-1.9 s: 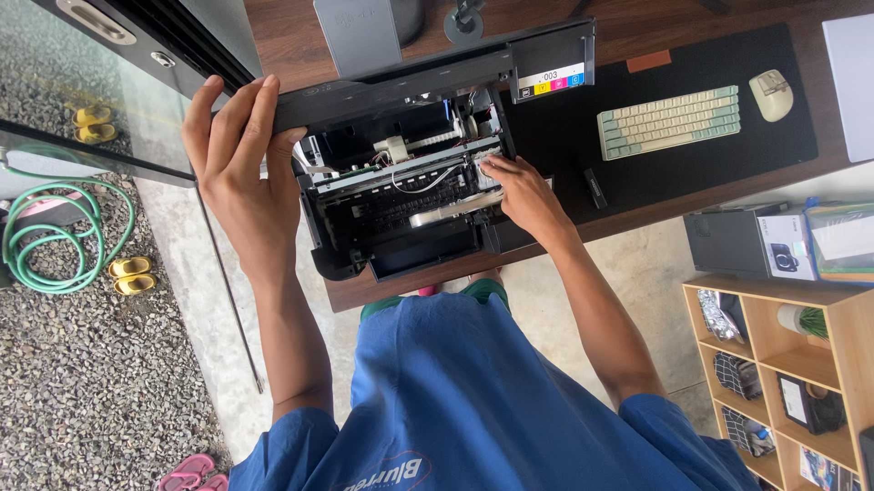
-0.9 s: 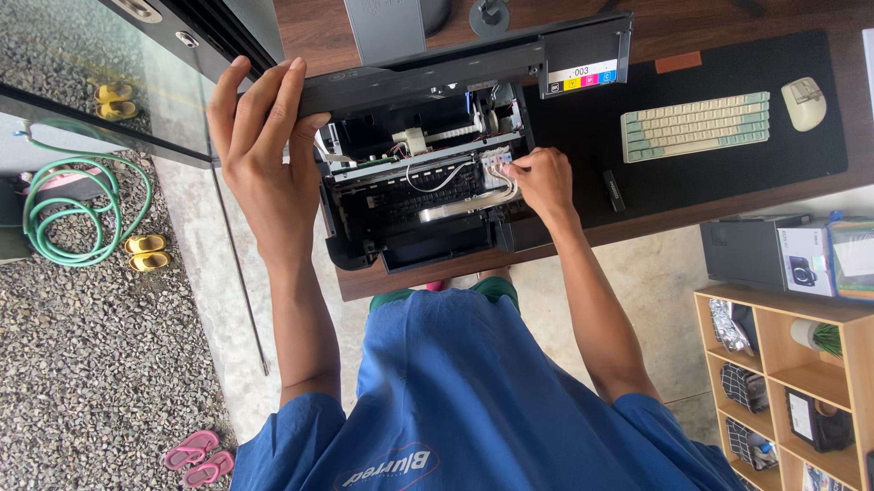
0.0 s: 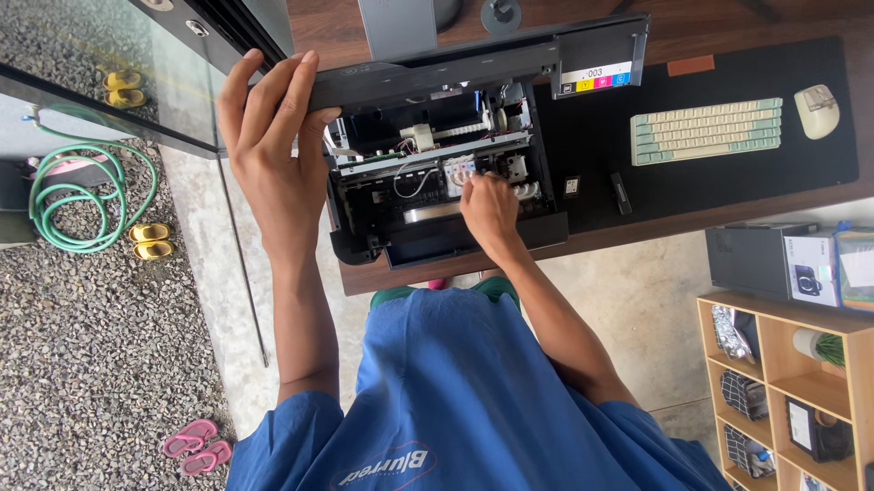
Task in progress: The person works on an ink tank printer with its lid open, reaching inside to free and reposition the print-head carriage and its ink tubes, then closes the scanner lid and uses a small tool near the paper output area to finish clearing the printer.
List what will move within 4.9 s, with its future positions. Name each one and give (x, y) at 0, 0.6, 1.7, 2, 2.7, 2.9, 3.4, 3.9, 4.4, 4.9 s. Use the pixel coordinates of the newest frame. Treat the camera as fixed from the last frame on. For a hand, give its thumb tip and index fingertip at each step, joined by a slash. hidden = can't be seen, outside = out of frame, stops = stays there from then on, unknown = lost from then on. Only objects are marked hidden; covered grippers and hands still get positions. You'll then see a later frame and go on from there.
black printer scanner lid: (471, 68) (469, 64) (469, 69) (469, 71) (475, 69) (472, 76) (473, 75) (476, 93) (427, 104) (438, 95)
print-head carriage with white ink tubes: (460, 175) (407, 185) (356, 195) (359, 206) stops
left hand: (331, 105)/(313, 59) (328, 104)/(309, 57) (322, 107)/(307, 65) (323, 109)/(306, 63) (331, 109)/(313, 62) (334, 112)/(315, 65) (332, 115)/(315, 67) (339, 130)/(319, 87) (296, 239)/(290, 238) (381, 215)/(351, 221)
right hand: (467, 181)/(472, 187) (411, 216)/(424, 182) (360, 230)/(372, 191) (463, 184)/(417, 190) (484, 222)/(497, 209) (536, 161)/(570, 150) (611, 41)/(614, 11) (603, 58)/(607, 30) (598, 69)/(593, 43) (606, 66)/(600, 39)

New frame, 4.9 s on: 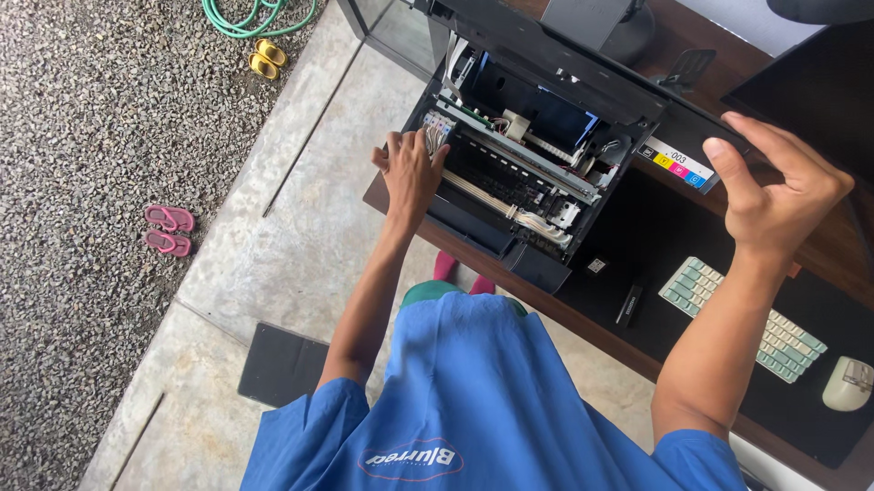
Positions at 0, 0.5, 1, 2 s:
print-head carriage with white ink tubes: (436, 131) (438, 128) (440, 128) (500, 163)
left hand: (446, 148)/(422, 132) (448, 141)/(422, 135) (450, 144)/(424, 134) (514, 176)/(476, 161)

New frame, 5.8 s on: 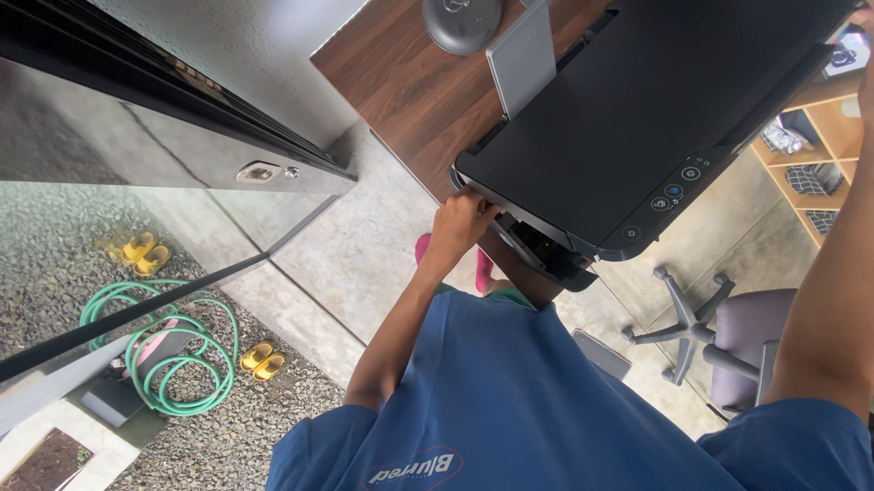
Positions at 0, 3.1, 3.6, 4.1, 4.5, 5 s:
black printer scanner lid: (655, 116) outside (645, 10) (649, 33) (724, 58) (736, 56)
left hand: (499, 205)/(486, 202) (523, 162)/(527, 165) (517, 159)/(518, 166) (543, 152)/(532, 147) (675, 103)/(668, 95) (656, 108)/(647, 118)
right hand: (854, 35)/(849, 36) outside unknown

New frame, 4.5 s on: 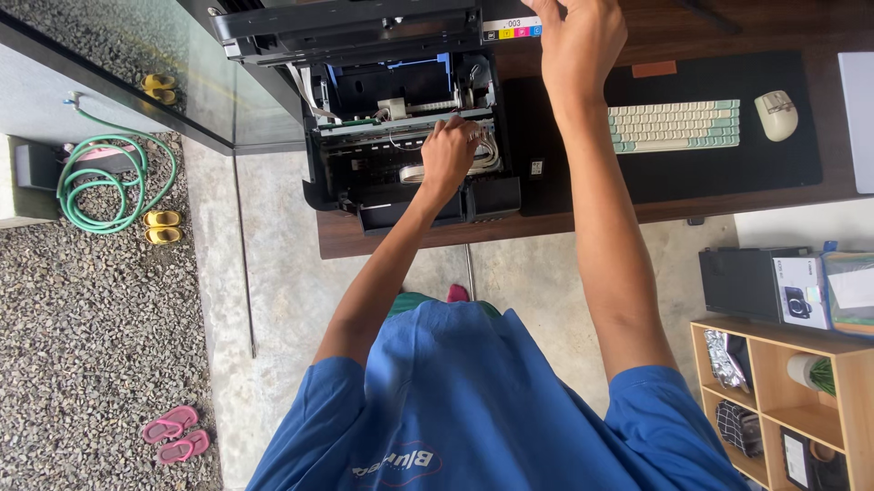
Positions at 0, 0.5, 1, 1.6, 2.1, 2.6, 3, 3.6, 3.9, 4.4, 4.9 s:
print-head carriage with white ink tubes: (482, 143) (481, 142) (468, 143) (388, 150) (354, 152) (340, 153) (342, 152) (371, 151) (417, 146) (472, 142) (483, 136)
left hand: (476, 137)/(474, 126) (467, 136)/(456, 140) (451, 134)/(441, 144) (367, 143)/(356, 145) (328, 145)/(325, 153) (311, 145)/(312, 153) (314, 147)/(314, 158) (348, 144)/(342, 146) (395, 139)/(387, 137) (451, 136)/(442, 136) (448, 123)/(444, 121)

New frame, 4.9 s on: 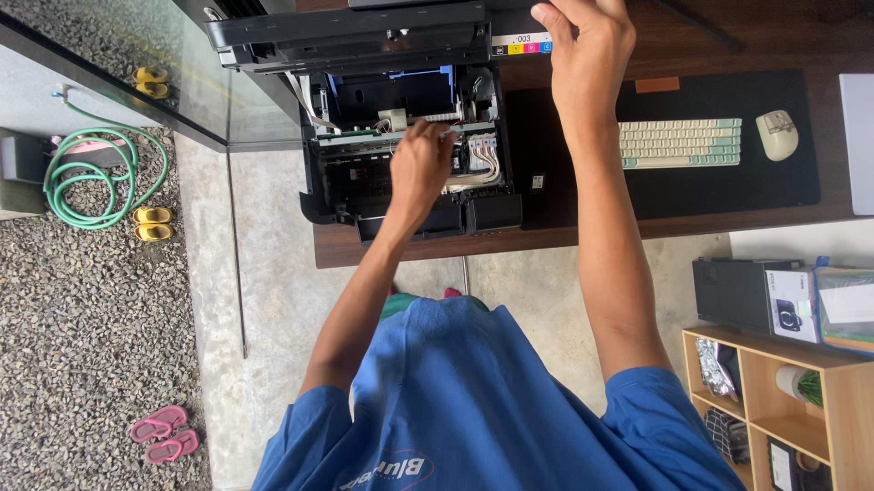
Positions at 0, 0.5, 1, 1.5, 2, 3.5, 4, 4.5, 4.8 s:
black printer scanner lid: (389, 37) (391, 30) (393, 30) (408, 25) (413, 32) (386, 5) (395, 5) stops
small black cleaning brush: hidden hidden hidden (588, 182) (598, 179) (486, 149) (423, 163) (388, 183) (388, 180)
left hand: (450, 131)/(447, 129) (273, 57)/(267, 16) (267, 42)/(264, 11) (266, 31)/(268, 6) (283, 40)/(278, 14) (260, 8)/outside (262, 6)/outside stops
right hand: outside (537, 1)/outside outside (644, 153)/(646, 143) (591, 180)/(604, 175) (487, 150)/(494, 142) (435, 166)/(443, 157) (400, 192)/(405, 179) (398, 185)/(403, 171)

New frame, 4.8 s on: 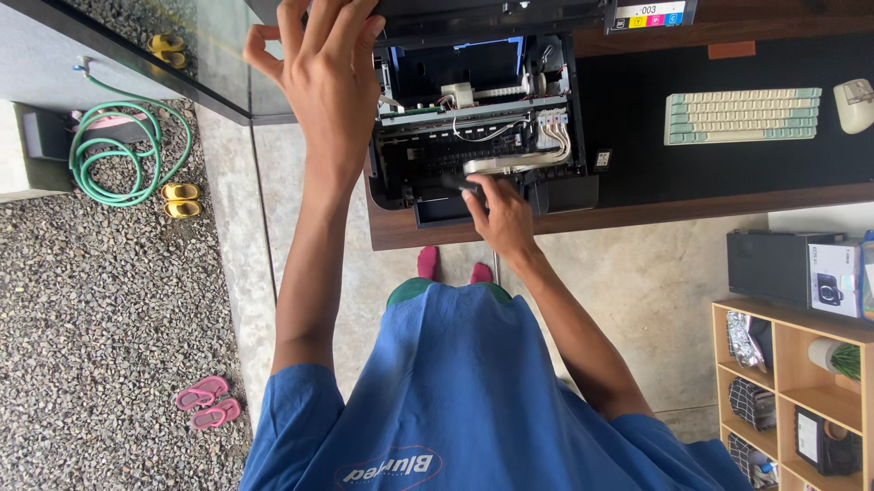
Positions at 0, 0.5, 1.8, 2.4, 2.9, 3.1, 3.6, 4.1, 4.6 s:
black printer scanner lid: (519, 14) (505, 15) (450, 39) (451, 25) (466, 27) (472, 26) (470, 22) (468, 19) (463, 18)
small black cleaning brush: (464, 185) (439, 172) (501, 205) (474, 218) (482, 222) (513, 218) (521, 217) (522, 210) (526, 219)
left hand: (369, 12)/outside (367, 8)/outside (380, 14)/outside (387, 15)/outside (392, 25)/outside (393, 24)/outside (394, 17)/outside stops
right hand: (470, 188)/(475, 173) (440, 179)/(446, 166) (496, 211)/(507, 199) (479, 222)/(492, 216) (480, 221)/(488, 224) (514, 220)/(519, 222) (511, 219)/(522, 218) (506, 219)/(520, 215) (520, 220)/(531, 223)

